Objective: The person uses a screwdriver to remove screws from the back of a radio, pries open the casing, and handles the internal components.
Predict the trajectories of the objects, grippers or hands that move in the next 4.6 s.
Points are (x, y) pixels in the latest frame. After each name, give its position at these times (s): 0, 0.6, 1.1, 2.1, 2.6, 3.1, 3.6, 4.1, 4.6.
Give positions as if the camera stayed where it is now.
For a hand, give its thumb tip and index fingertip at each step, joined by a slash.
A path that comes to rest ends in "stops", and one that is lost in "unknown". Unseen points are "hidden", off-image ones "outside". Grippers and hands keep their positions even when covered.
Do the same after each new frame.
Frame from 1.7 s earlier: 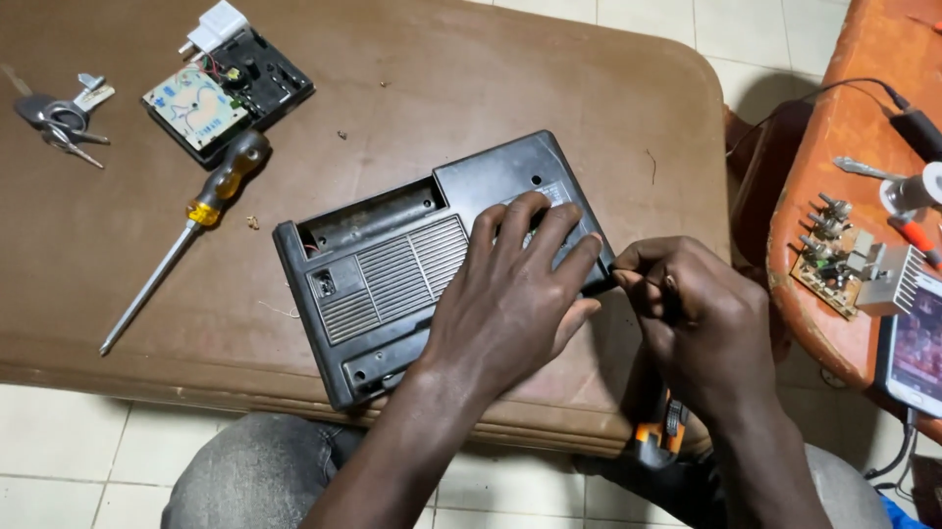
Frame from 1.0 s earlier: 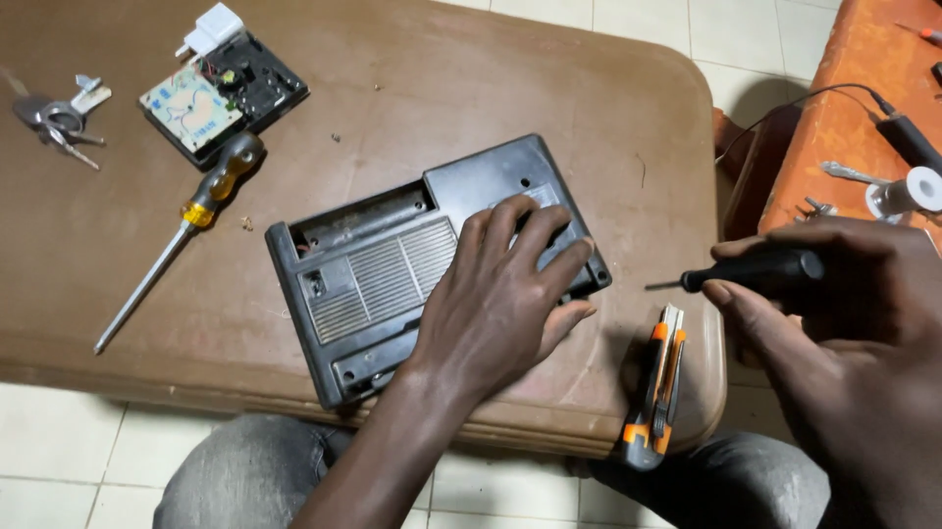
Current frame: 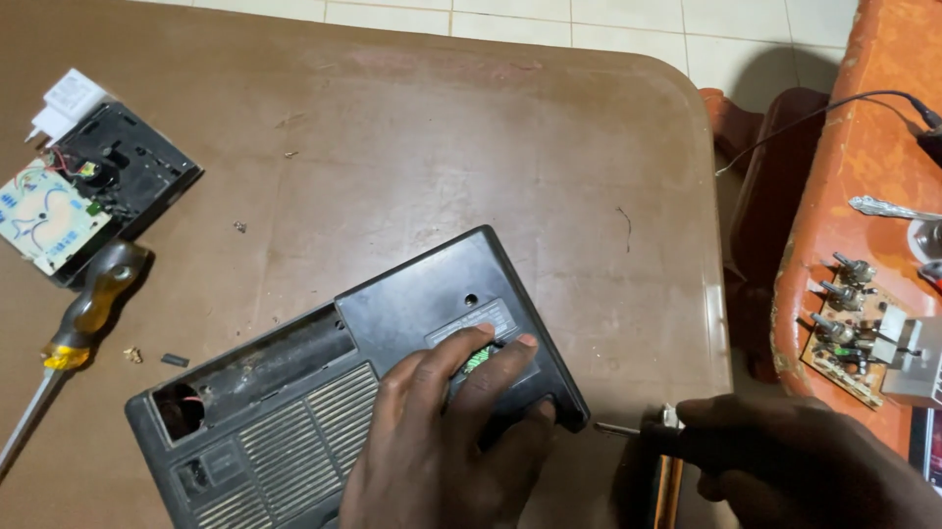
black portable radio: (365, 411) (361, 419) (355, 420) (355, 417) (349, 421) (353, 418) (353, 405) (357, 388) (364, 389)
small black screwdriver: (706, 445) (646, 437) (689, 445) (653, 434) (623, 447) (636, 446) (619, 423) (603, 404) (600, 394)
left hand: (544, 415)/(530, 347) (551, 415)/(539, 421) (538, 414)/(527, 427) (530, 413)/(528, 423) (528, 416)/(526, 419) (530, 413)/(521, 416) (532, 414)/(518, 404) (533, 405)/(520, 394) (540, 407)/(526, 393)
right hand: (714, 495)/(698, 416) (646, 469)/(623, 400) (707, 445)/(686, 407) (655, 466)/(633, 403) (636, 468)/(600, 394) (594, 419)/(618, 391) (573, 411)/(601, 379) (569, 407)/(593, 349) (604, 414)/(592, 344)

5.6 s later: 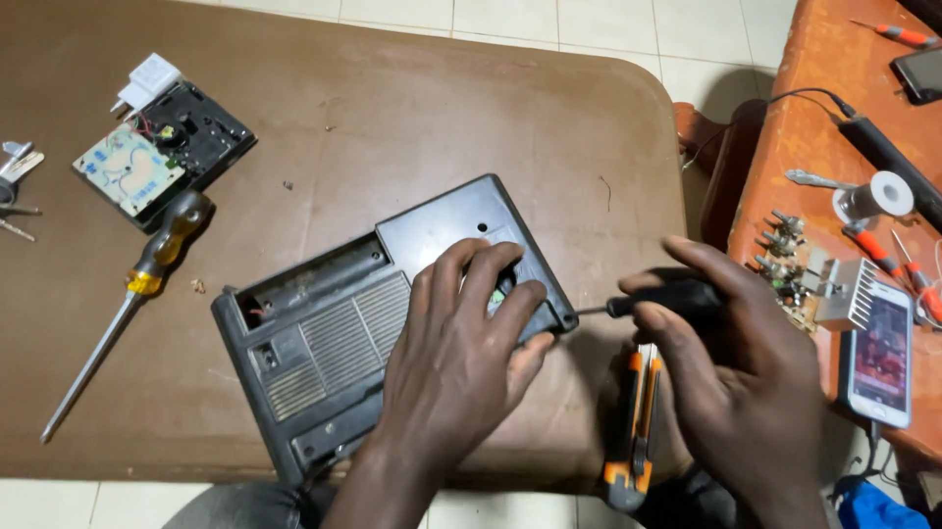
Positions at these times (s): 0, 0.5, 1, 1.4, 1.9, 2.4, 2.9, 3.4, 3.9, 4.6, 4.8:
black portable radio: (397, 326) (411, 352) (409, 356) stops
small black screwdriver: (656, 303) (720, 380) (671, 387) (653, 377) (668, 371) (637, 356) (659, 373) (665, 360) (640, 356) (661, 361) (654, 361)
left hand: (544, 340)/(531, 298) (571, 377)/(562, 277) (558, 331)/(559, 280) (551, 357)/(547, 280) (554, 367)/(547, 280) (549, 349)/(547, 279) (546, 347)/(536, 272) (555, 358)/(543, 276) (549, 353)/(545, 275) (563, 359)/(547, 276) (562, 357)/(546, 276)
right hand: (648, 313)/(670, 248) (709, 391)/(708, 347) (656, 428)/(672, 342) (648, 394)/(639, 375) (681, 366)/(679, 351) (633, 371)/(636, 311) (687, 400)/(667, 379) (672, 357)/(663, 335) (640, 369)/(640, 334) (666, 367)/(643, 345) (657, 378)/(650, 340)

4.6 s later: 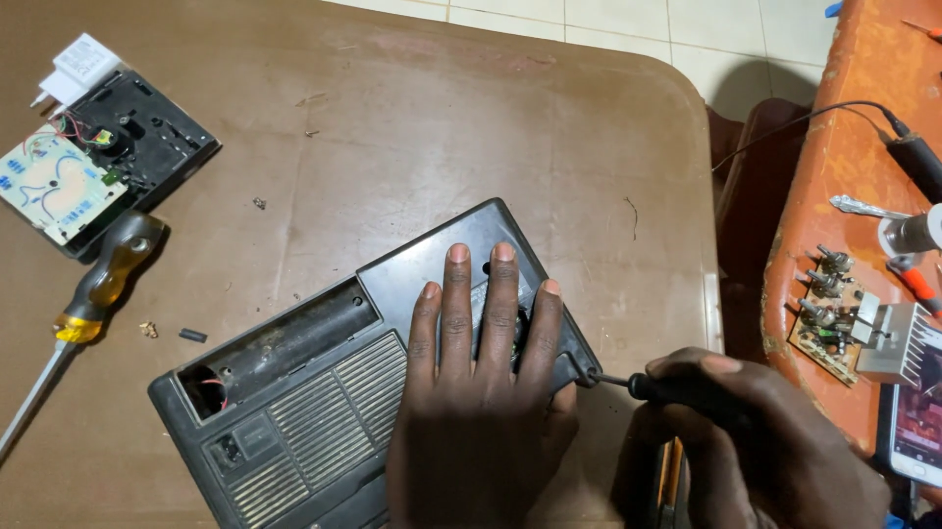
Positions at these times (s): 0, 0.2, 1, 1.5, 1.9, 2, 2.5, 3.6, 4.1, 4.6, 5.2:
black portable radio: (378, 385) (380, 385) (381, 384) (381, 381) (380, 382) (384, 380) (387, 365) (418, 337) (437, 349) (419, 372) (378, 397)
small black screwdriver: (680, 392) (671, 391) (703, 391) (640, 386) (642, 392) (644, 393) (655, 363) hidden hidden (691, 332) (657, 402)
left hand: (564, 381)/(550, 288) (563, 380)/(549, 288) (567, 382)/(550, 288) (551, 377)/(554, 290) (551, 380)/(551, 290) (552, 382)/(550, 288) (559, 373)/(542, 272) (559, 346)/(556, 290) (571, 348)/(569, 294) (566, 369)/(565, 305) (386, 310)/(326, 325)
right hand: (686, 400)/(659, 372) (674, 411)/(667, 367) (706, 388)/(686, 369) (642, 431)/(627, 365) (631, 400)/(639, 368) (626, 409)/(635, 360) (611, 358)/(665, 311) unknown

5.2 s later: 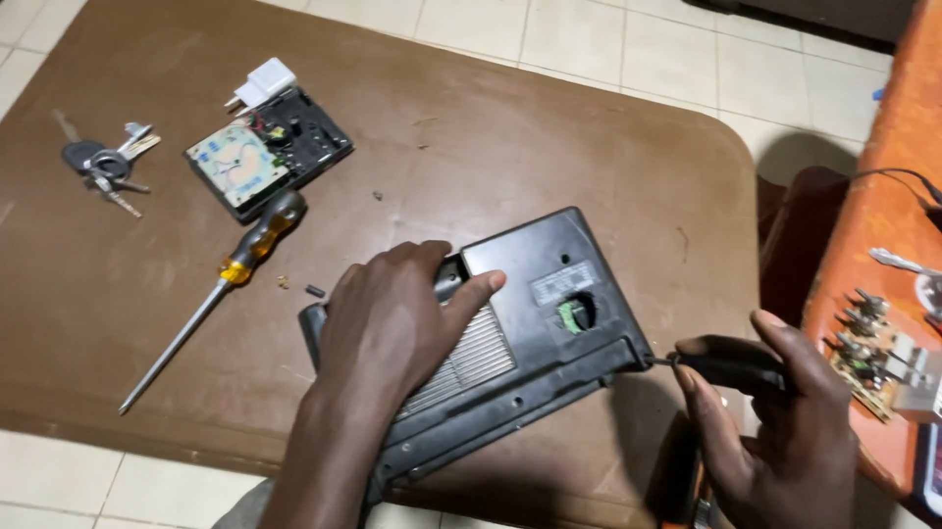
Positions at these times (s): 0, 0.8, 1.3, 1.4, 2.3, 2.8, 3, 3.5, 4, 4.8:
black portable radio: (478, 345) (481, 351) (497, 335) (495, 322) (588, 349) (614, 373) (611, 391) (524, 337) (496, 298) (510, 284)
small black screwdriver: (721, 366) (649, 353) (633, 329) (628, 326) hidden hidden hidden (644, 280) (630, 262) (632, 287)
left hand: (498, 272)/(440, 285) (515, 292)/(418, 308) (525, 306)/(443, 341) (530, 289)/(452, 319) (696, 384)/(682, 364) (741, 421)/(744, 334) (756, 393)/(786, 295) (587, 321)/(525, 184) (438, 282)/(391, 209) (471, 285)/(379, 226)
right hand: (687, 382)/(764, 320) (629, 326)/(620, 316) (647, 298)/(624, 293) (648, 292)/(623, 290) (660, 249)/(638, 243) (647, 244)/(619, 239) (635, 248)/(606, 244) (640, 262)/(636, 255) (627, 278)/(624, 258) (590, 303)/(603, 269)

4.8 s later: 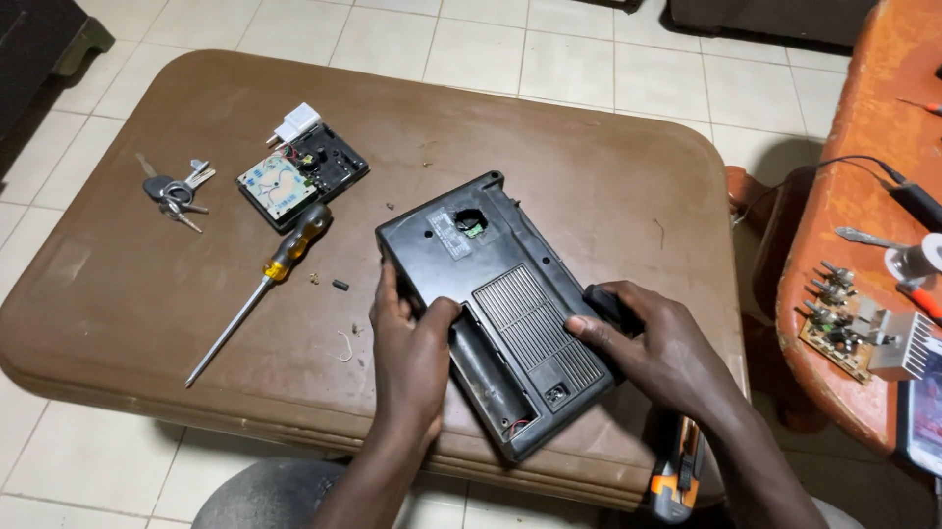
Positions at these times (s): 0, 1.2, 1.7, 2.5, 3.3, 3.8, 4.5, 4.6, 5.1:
black portable radio: (496, 309) (498, 301) (493, 299) (493, 294) (475, 271) (482, 267) (453, 296) stops
small black screwdriver: (608, 307) (600, 297) (597, 297) (596, 295) (620, 301) (635, 303) (707, 252) (699, 257) (603, 254)
left hand: (458, 310)/(380, 262) (508, 237)/(465, 224) (504, 234)/(449, 222) (498, 229)/(455, 217) (407, 193)/(371, 180) (385, 172)/(355, 179) (346, 259)/(301, 264) (346, 261)/(303, 266) (344, 249)/(333, 258)
right hand: (568, 323)/(583, 292) (562, 310)/(579, 289) (560, 306)/(578, 288) (561, 307)/(579, 289) (586, 298)/(605, 319) (599, 298)/(611, 323) (674, 274)/(677, 270) (672, 278)/(675, 263) (612, 277)/(604, 256)

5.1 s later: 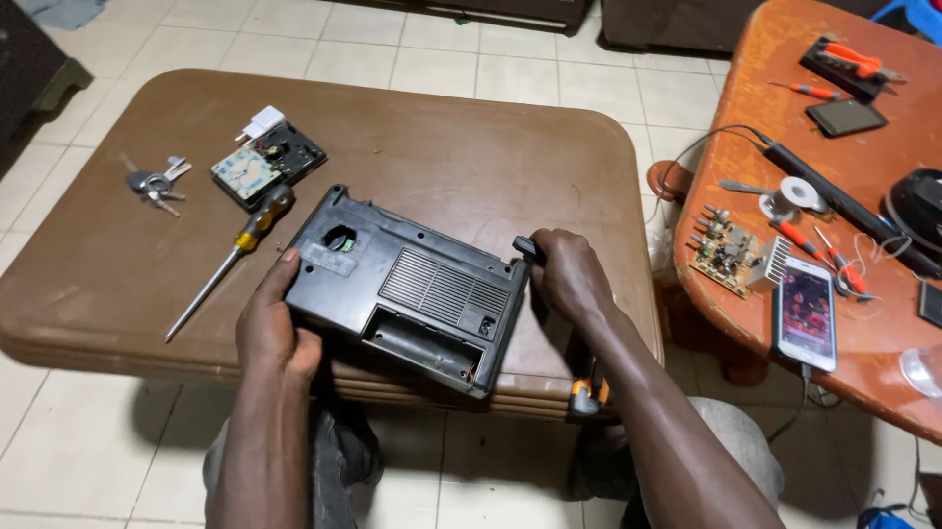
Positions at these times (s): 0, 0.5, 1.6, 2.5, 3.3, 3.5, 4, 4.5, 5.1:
black portable radio: (405, 289) (410, 262) (446, 258) (445, 261) (446, 258) (448, 254) (456, 262) (469, 256) (474, 267)
small black screwdriver: (530, 251) (556, 237) (570, 218) (586, 221) (590, 237) (585, 228) (598, 232) (622, 233) (623, 233)
left hand: (302, 253)/(294, 263) (309, 248)/(307, 243) (353, 262)/(335, 311) (338, 266)/(307, 332) (363, 223)/(336, 202) (367, 224)/(337, 203) (370, 218)/(336, 205) (360, 217)/(341, 194) (365, 228)/(367, 223)
right hand: (538, 269)/(531, 253) (556, 255)/(559, 245) (568, 238)/(573, 232) (577, 233)/(572, 222) (580, 242)/(580, 232) (575, 240)/(577, 230) (584, 233)/(584, 224) (604, 231)/(603, 224) (603, 230)/(604, 224)

